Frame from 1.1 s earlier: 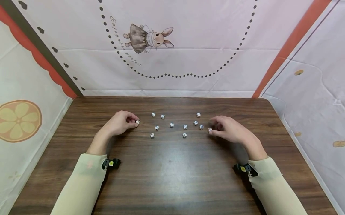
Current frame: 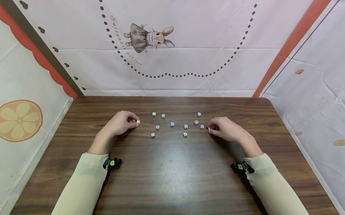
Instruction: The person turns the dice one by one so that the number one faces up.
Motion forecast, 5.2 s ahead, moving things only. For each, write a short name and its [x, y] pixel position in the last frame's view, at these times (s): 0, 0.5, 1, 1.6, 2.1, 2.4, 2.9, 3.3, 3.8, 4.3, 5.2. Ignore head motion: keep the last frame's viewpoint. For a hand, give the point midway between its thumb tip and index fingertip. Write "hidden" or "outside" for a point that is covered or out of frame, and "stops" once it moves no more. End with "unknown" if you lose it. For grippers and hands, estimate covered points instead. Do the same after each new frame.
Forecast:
small white die: [210, 129] [209, 127] [208, 122] [209, 120] [209, 119] [209, 120] [209, 120] [208, 120] stops
right hand: [207, 130] [207, 129] [207, 123] [208, 121] [207, 121] [207, 121] [206, 121] [207, 120] stops

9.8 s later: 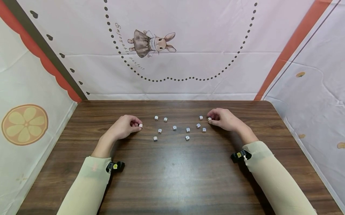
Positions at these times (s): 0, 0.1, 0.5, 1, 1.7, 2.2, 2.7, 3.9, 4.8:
right hand: [207, 119] [207, 119] [207, 119] [206, 116] [208, 114] [208, 114] [204, 115] [198, 120] [201, 121]

